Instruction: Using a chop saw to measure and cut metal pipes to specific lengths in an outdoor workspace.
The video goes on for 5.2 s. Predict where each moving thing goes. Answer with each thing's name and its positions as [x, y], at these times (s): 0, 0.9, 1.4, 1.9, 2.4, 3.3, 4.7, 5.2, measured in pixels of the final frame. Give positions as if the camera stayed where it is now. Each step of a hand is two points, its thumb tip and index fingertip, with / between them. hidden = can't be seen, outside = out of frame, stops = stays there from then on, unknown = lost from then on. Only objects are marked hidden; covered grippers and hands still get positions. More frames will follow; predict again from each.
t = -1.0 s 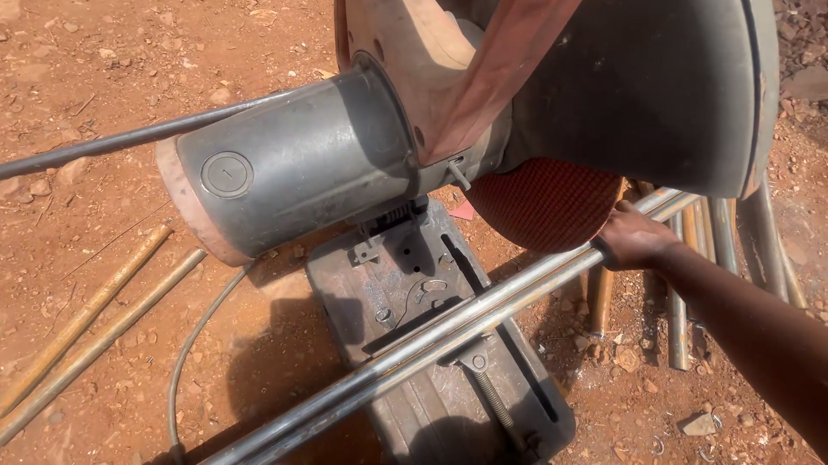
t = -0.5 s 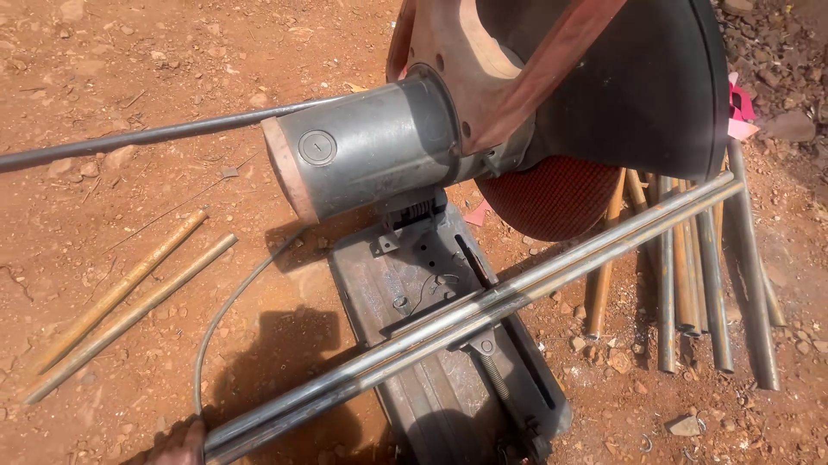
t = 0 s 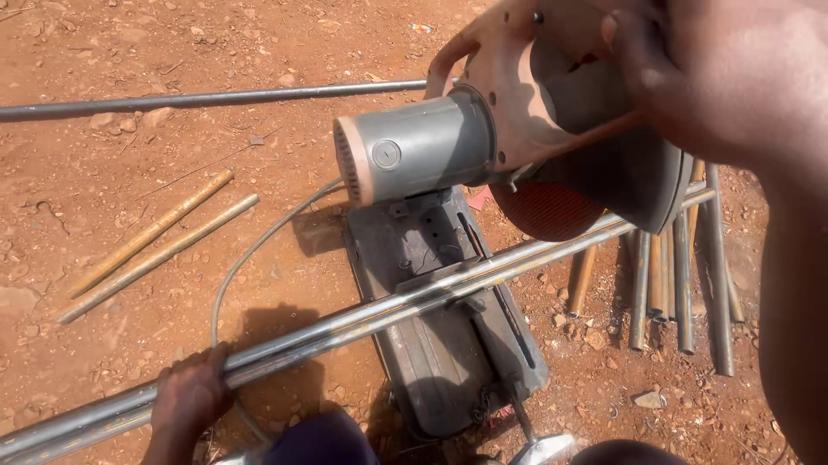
pair of long steel pipes: [330, 332] [305, 330] [304, 331] [306, 329] [308, 328] [307, 325] [311, 329] [308, 332]
grey and faded orange chop saw: [498, 174] [517, 232] [513, 232] [509, 232] [511, 227] [511, 223] [514, 243] [514, 245]
left hand: [216, 380]/[226, 354] [222, 356]/[224, 355] [220, 355]/[224, 357] [219, 354]/[222, 355] [219, 355]/[227, 346] [219, 351]/[230, 343] [225, 360]/[229, 344] [225, 371]/[227, 351]
right hand: [638, 65]/[656, 37] [594, 310]/[588, 259] [591, 308]/[599, 231] [580, 316]/[576, 242] [578, 313]/[558, 259] [575, 314]/[553, 256] [593, 327]/[616, 247] [594, 336]/[617, 256]

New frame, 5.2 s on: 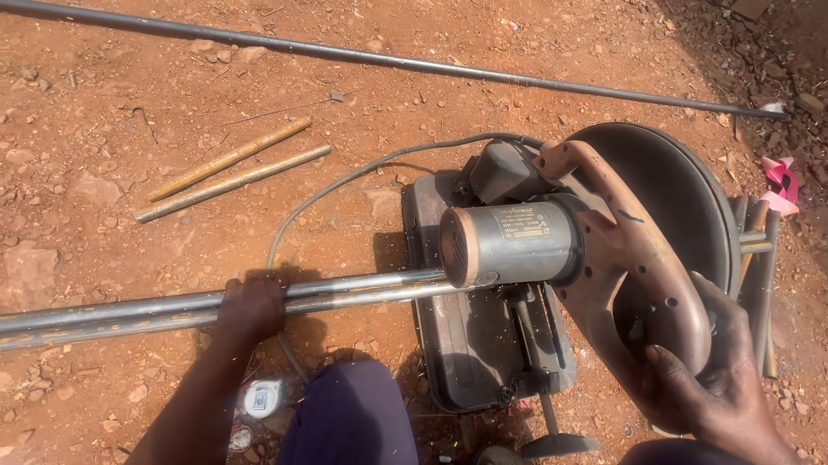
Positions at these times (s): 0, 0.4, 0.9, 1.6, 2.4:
pair of long steel pipes: [356, 291] [355, 293] [356, 293] [356, 296] [333, 295]
grey and faded orange chop saw: [563, 258] [562, 263] [561, 267] [556, 272] [595, 225]
right hand: [658, 352]/[699, 283] [655, 363]/[702, 298] [650, 369]/[693, 308] [641, 377]/[683, 319] [741, 230]/[755, 158]

